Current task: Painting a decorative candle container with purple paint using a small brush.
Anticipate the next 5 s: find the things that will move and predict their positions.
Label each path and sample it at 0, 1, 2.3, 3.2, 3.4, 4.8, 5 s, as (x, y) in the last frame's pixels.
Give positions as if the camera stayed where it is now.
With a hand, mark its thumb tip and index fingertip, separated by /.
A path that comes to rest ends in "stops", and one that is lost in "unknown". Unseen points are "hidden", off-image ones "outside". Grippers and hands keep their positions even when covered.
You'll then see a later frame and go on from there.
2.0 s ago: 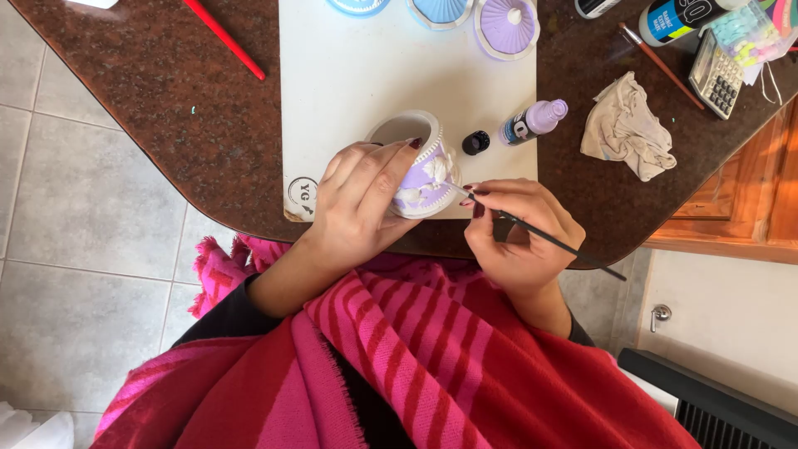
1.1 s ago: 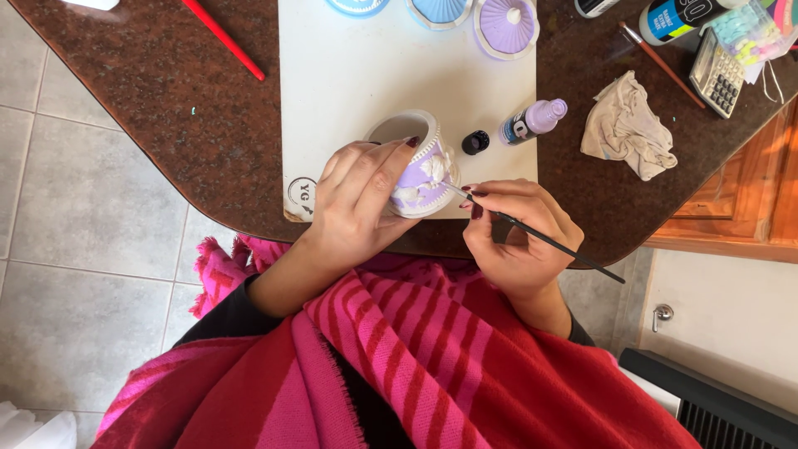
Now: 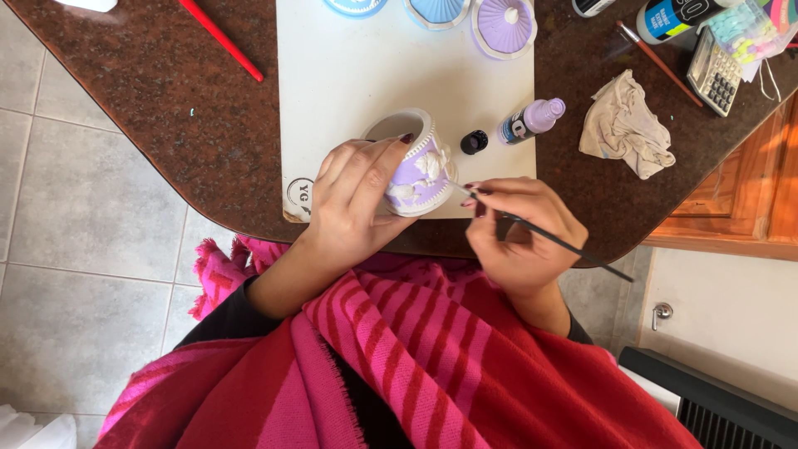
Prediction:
small black-handled paintbrush: (536, 229) (525, 227) (527, 234) (674, 79) (671, 78) (484, 239) (488, 240)
right hand: (478, 201)/(484, 193) (472, 197)/(478, 191) (473, 201)/(477, 194) (611, 78)/(618, 96) (601, 79)/(612, 93) (463, 206)/(462, 196) (468, 209)/(467, 199)

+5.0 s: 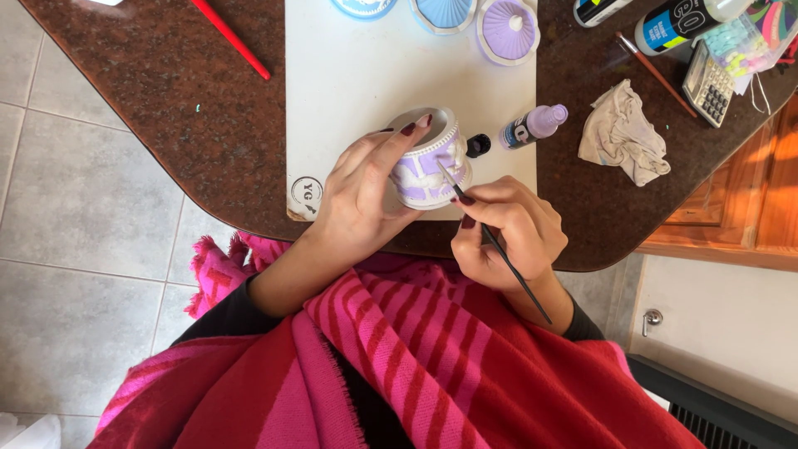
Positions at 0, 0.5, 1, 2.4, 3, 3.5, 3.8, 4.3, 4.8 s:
small black-handled paintbrush: (494, 241) (493, 235) (490, 243) (534, 192) (540, 192) (536, 190) (641, 141) (675, 90) (653, 154)
right hand: (474, 210)/(474, 200) (476, 203)/(473, 195) (472, 212)/(473, 203) (515, 183)/(495, 178) (518, 180)/(500, 176) (514, 178)/(498, 174) (646, 145)/(641, 130) (622, 90)/(618, 103) (646, 138)/(642, 139)

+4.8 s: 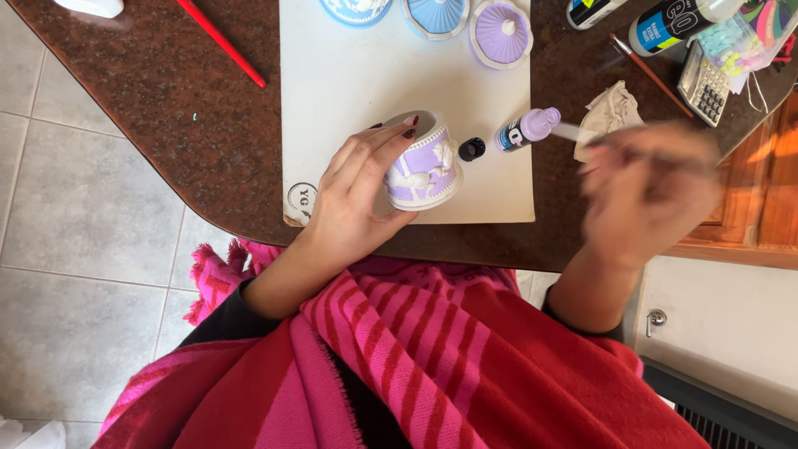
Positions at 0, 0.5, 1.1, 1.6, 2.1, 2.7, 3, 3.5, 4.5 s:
small black-handled paintbrush: (642, 152) (498, 228) (498, 224) (492, 233) (490, 241) (508, 232) (500, 229) (533, 152) (535, 136)
right hand: (636, 137)/(632, 137) (469, 198)/(465, 185) (471, 195)/(464, 184) (463, 201)/(458, 190) (459, 203)/(452, 192) (473, 198)/(467, 187) (473, 201)/(467, 190) (505, 150)/(493, 147) (510, 133)/(497, 132)

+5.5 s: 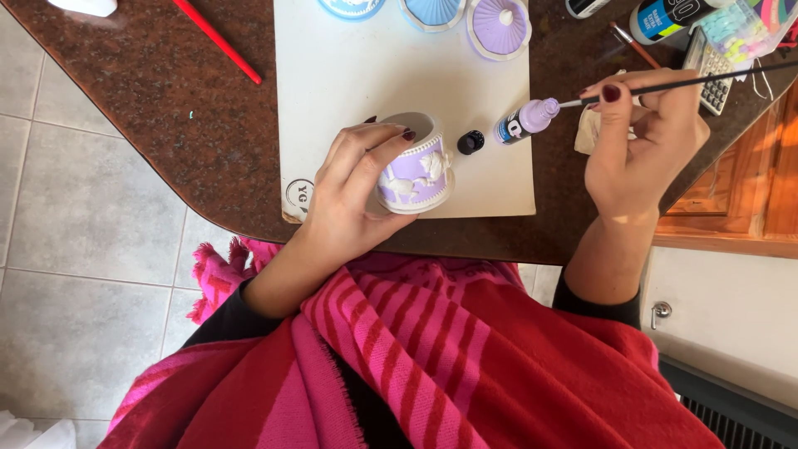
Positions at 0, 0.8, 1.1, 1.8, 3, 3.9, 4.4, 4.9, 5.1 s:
small black-handled paintbrush: (671, 85) (532, 196) (511, 211) (498, 214) (501, 215) (503, 216) (521, 211) (514, 209) (514, 209)
left hand: (420, 200)/(408, 140) (416, 205)/(394, 140) (417, 201)/(391, 139) (417, 203)/(393, 142) stops
right hand: (616, 77)/(623, 86) (516, 188)/(519, 179) (495, 193)/(488, 181) (479, 193)/(474, 182) (487, 203)/(478, 186) (487, 201)/(481, 188) (498, 195)/(504, 183) (486, 193)/(490, 182) (490, 195)/(496, 184)

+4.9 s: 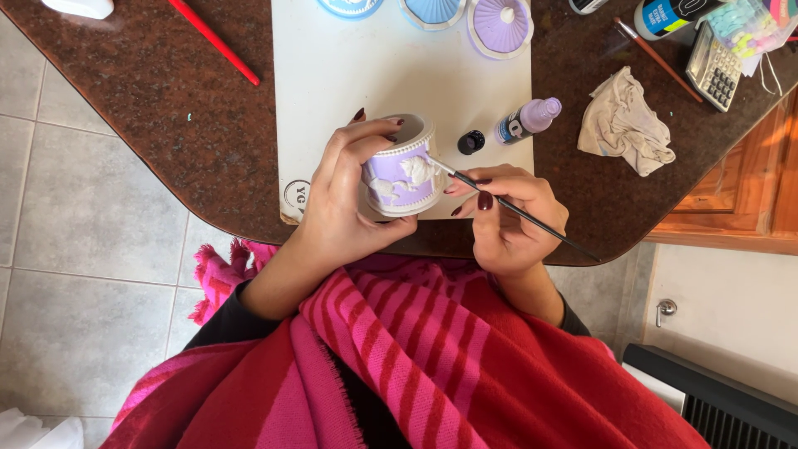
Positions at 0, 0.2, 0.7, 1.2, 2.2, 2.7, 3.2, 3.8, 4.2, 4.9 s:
small black-handled paintbrush: (511, 207) (512, 208) (548, 187) (541, 188) (539, 187) (635, 145) (677, 88) (672, 100) (567, 227) (495, 238)
left hand: (415, 208)/(391, 144) (415, 210)/(389, 144) (417, 209)/(402, 143) (417, 205)/(404, 141) (415, 205)/(404, 140) (415, 202)/(399, 136) (416, 198)/(400, 133) (417, 196)/(398, 135) (416, 195)/(402, 127) (421, 194)/(403, 129)
right hand: (484, 192)/(487, 181) (487, 194)/(493, 183) (505, 167)/(505, 159) (497, 166)/(497, 161) (492, 163)/(492, 158) (640, 138)/(642, 123) (626, 79)/(628, 92) (658, 90)/(651, 89) (541, 192)/(533, 190) (467, 201)/(464, 196)

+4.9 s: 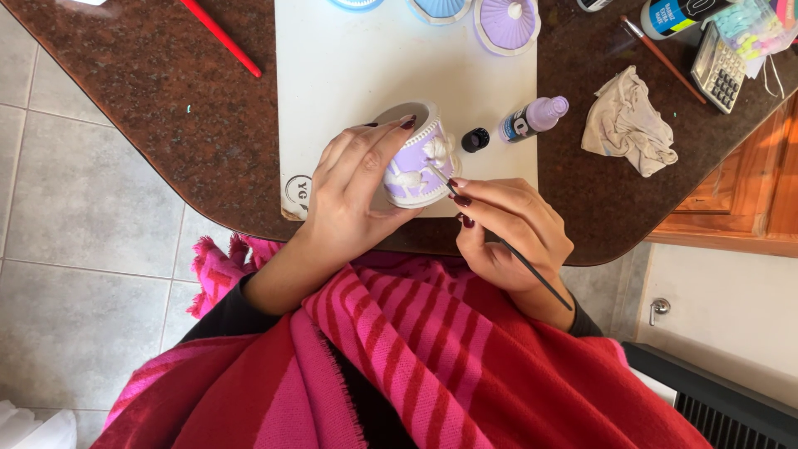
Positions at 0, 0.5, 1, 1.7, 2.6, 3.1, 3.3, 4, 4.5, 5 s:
white and purple embossed candle container: (415, 156) (416, 156) (416, 156) (416, 156) (414, 147) (449, 179) (444, 150) (425, 153) stops
small black-handled paintbrush: (499, 236) (498, 236) (498, 234) (502, 236) (495, 155) (555, 109) (675, 125) (553, 309) (547, 303) (548, 301)
left hand: (423, 191)/(407, 125) (423, 191)/(406, 127) (424, 192)/(408, 128) (426, 190)/(408, 125) (437, 198)/(363, 133) (394, 196)/(427, 168) (403, 200)/(430, 168) (409, 239)/(428, 205) (406, 236)/(425, 197) (407, 239)/(423, 204)
right hand: (471, 199)/(468, 193) (470, 202)/(466, 193) (471, 201)/(466, 195) (475, 201)/(471, 192) (419, 217)/(504, 124) (509, 226)/(551, 28) (620, 188)/(675, 123) (544, 292)/(555, 282) (539, 284)/(544, 269) (543, 291)/(545, 267)

